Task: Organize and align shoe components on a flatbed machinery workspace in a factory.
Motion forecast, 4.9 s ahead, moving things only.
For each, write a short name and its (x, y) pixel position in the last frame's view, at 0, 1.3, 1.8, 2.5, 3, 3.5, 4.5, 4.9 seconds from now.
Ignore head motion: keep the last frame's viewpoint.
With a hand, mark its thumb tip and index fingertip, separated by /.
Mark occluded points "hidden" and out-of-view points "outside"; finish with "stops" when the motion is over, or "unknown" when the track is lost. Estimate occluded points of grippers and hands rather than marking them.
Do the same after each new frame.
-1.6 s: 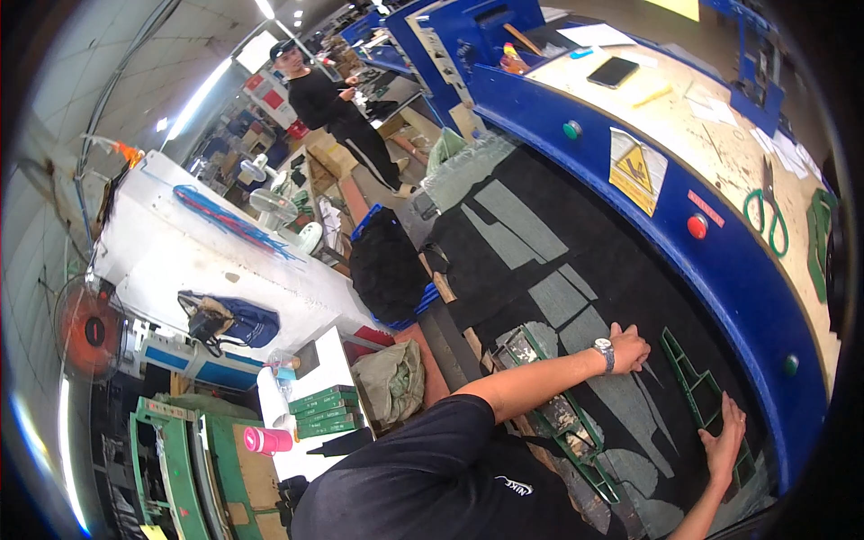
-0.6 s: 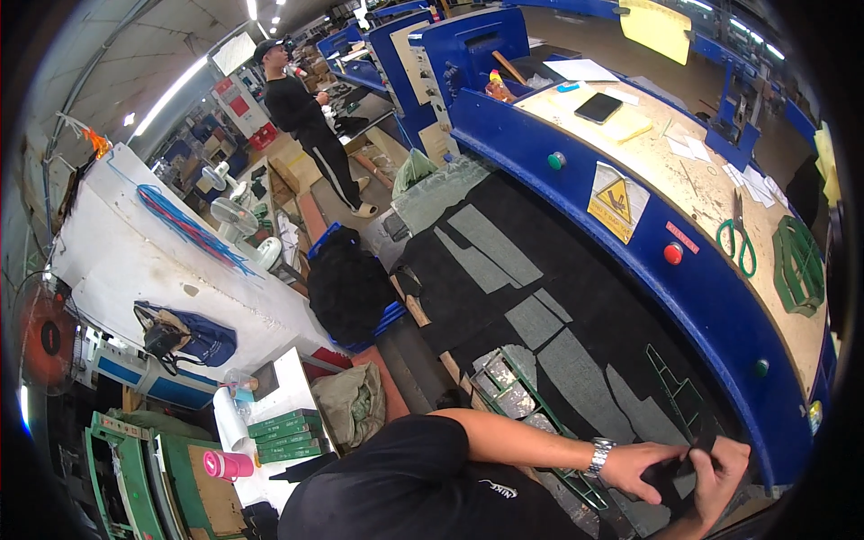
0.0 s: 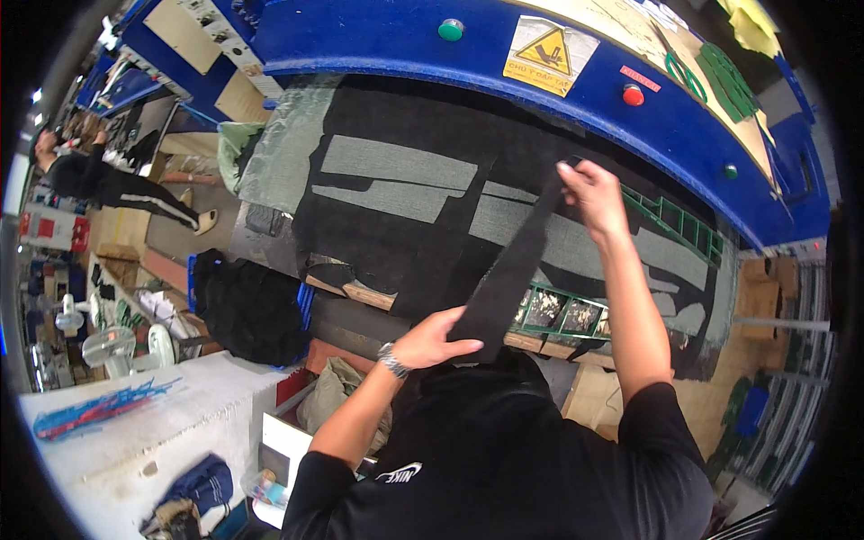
long black cut leather strip: (508, 277) (448, 252) (442, 274) (407, 471) (445, 498) (491, 502) stops
left hand: (482, 345)/(490, 313) (406, 303)/(403, 284) (418, 317)/(446, 296) (407, 401)/(413, 401) (465, 471)/(468, 465) (514, 461)/(520, 448) (393, 483)/(407, 489) (386, 490)/(398, 499)
right hand: (559, 167)/(569, 183) (486, 165)/(498, 163) (459, 226)/(473, 195) outside outside outside (364, 525)/(364, 528) outside

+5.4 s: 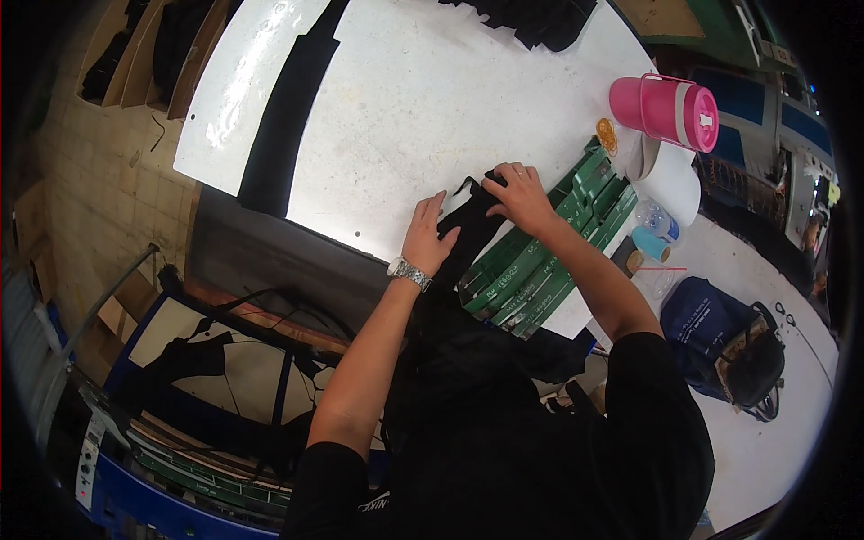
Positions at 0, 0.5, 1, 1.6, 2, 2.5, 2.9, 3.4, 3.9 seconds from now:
long black cut leather strip: (471, 227) (480, 196) (390, 151) (342, 158) (342, 158) hidden hidden hidden hidden
green ladder-shaped cutting die: (189, 491) (189, 491) (189, 491) (189, 491) (189, 491) (189, 491) (260, 462) (275, 491) (351, 513)
left hand: (455, 229)/(441, 191) (481, 219)/(471, 175) (377, 245)/(370, 228) (342, 266)/(335, 260) (326, 414)/(326, 408) (398, 470)/(411, 474) (354, 513)/(345, 512) (307, 519)/(311, 514) (377, 519)/(380, 510)
right hand: (491, 206)/(488, 182) (514, 157)/(504, 140) (456, 51)/(464, 52) (437, 32)/(454, 11) (274, 323)/(269, 321) (225, 460)/(218, 472) (237, 465)/(237, 466) (287, 520)/(289, 524) (176, 457)/(187, 481)

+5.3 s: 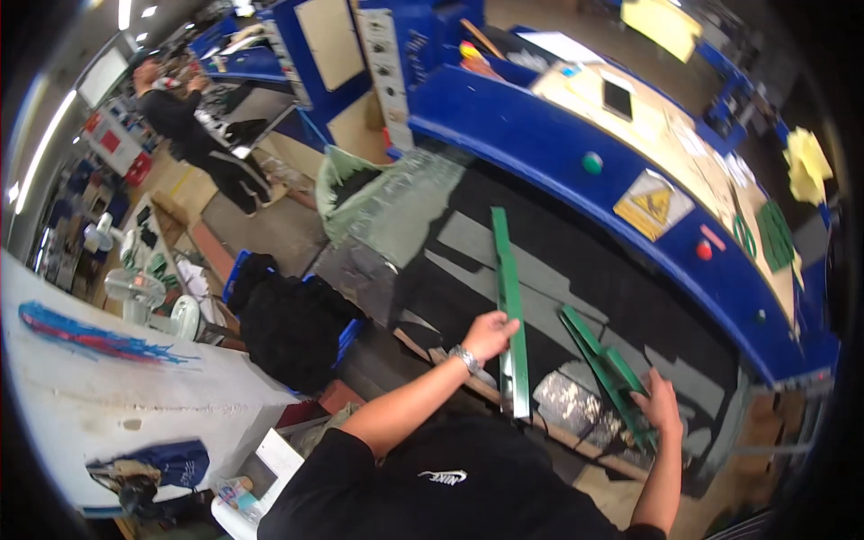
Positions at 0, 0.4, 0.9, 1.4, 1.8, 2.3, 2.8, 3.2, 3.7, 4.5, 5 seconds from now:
green ladder-shaped cutting die: (510, 317) (516, 313) (465, 294) (483, 301) (480, 305) (478, 299) (488, 302) (497, 304) (484, 311) (461, 312) (469, 309)
green ladder-shaped cutting die: (610, 375) (616, 358) (517, 304) (517, 304) (506, 306) (502, 299) (502, 293) (507, 293) (501, 300) (481, 300) (482, 295)
left hand: (519, 323)/(518, 329) (498, 331)/(496, 326) (470, 309)/(460, 282) (485, 314)/(488, 302) (486, 315)/(485, 304) (491, 298)/(494, 298) (503, 307)/(506, 307) (510, 310)/(510, 308) (498, 318)/(502, 315) (483, 331)/(488, 328) (485, 327)/(490, 323)
right hand: (636, 400)/(647, 381) (630, 392)/(636, 392) (467, 277)/(463, 285) (541, 311)/(549, 305) (507, 313)/(502, 317) (503, 307)/(503, 303) (514, 313)/(517, 304) (519, 313)/(524, 303) (529, 312)/(526, 310) (489, 278)/(466, 298) (482, 288)/(465, 297)

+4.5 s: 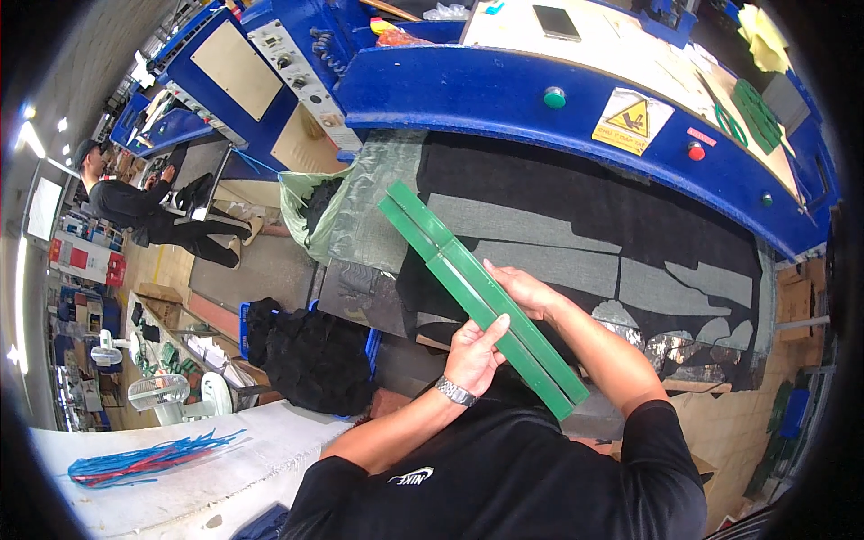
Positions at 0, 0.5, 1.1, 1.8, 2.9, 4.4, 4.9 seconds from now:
green ladder-shaped cutting die: (471, 302) (463, 295) (459, 286) (502, 300) (647, 431) outside (479, 534)
green ladder-shaped cutting die: (487, 290) (483, 284) (478, 274) (523, 287) (630, 424) outside (488, 534)
left hand: (501, 319)/(505, 315) (502, 312)/(504, 306) (499, 296)/(502, 289) (515, 300)/(521, 292) (578, 419)/(569, 425) (555, 442)/(556, 435) (552, 459)/(554, 451)
right hand: (486, 260)/(470, 287) (483, 271)/(469, 286) (480, 259)/(467, 275) (514, 243)/(484, 262) (635, 457)/(628, 417) outside outside/(476, 533)

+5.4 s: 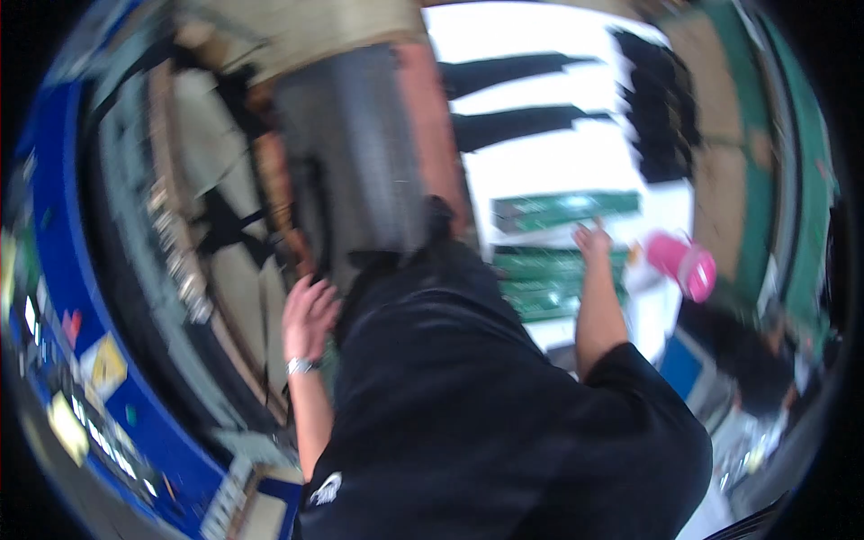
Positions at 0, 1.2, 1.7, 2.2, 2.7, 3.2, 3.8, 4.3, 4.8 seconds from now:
stacked pair of green cutting dies: (553, 265) (569, 261) (561, 260) (359, 228) (204, 306) (228, 309) (220, 309) (218, 298) (218, 298)
large black leather hide: (128, 270) (128, 270) (128, 270) (128, 270) (128, 270) (128, 270) (128, 270) (182, 325) (182, 319)
left hand: (308, 292)/(309, 277) (313, 316)/(315, 304) (309, 321)/(309, 308) (271, 366)/(266, 353) (288, 384)/(277, 383) (283, 399)/(283, 397) (246, 420)/(254, 424) (238, 408)/(247, 416) (244, 405)/(251, 413)
right hand: (598, 218)/(588, 219) (578, 276)/(579, 264) (570, 266)/(585, 241) (391, 242)/(389, 210) (196, 316)/(192, 299) (221, 321)/(227, 316) (211, 323)/(205, 323) (135, 160)/(144, 147) (144, 160)/(145, 152)

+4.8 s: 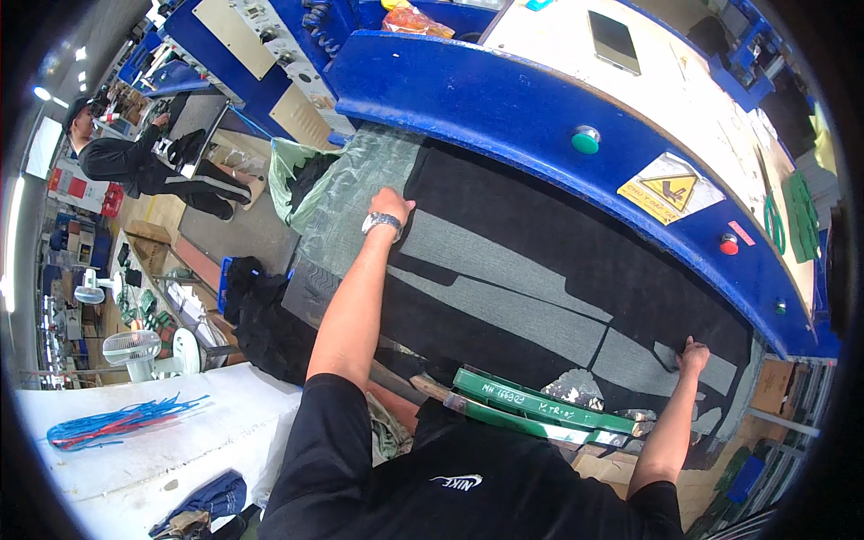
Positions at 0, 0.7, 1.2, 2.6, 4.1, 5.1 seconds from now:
large black leather hide: (567, 290) (539, 292) (539, 290) (546, 293) (570, 328) (625, 350)
left hand: (413, 206)/(397, 204) (377, 271)/(368, 265) (410, 202)/(400, 194) (373, 342)/(365, 333) (570, 351)/(572, 343) (627, 422)/(651, 402)
right hand: (688, 335)/(690, 344) (672, 384)/(674, 395) (607, 331)/(624, 312) (508, 366)/(509, 355) (736, 345)/(750, 344) (692, 408)/(709, 398)

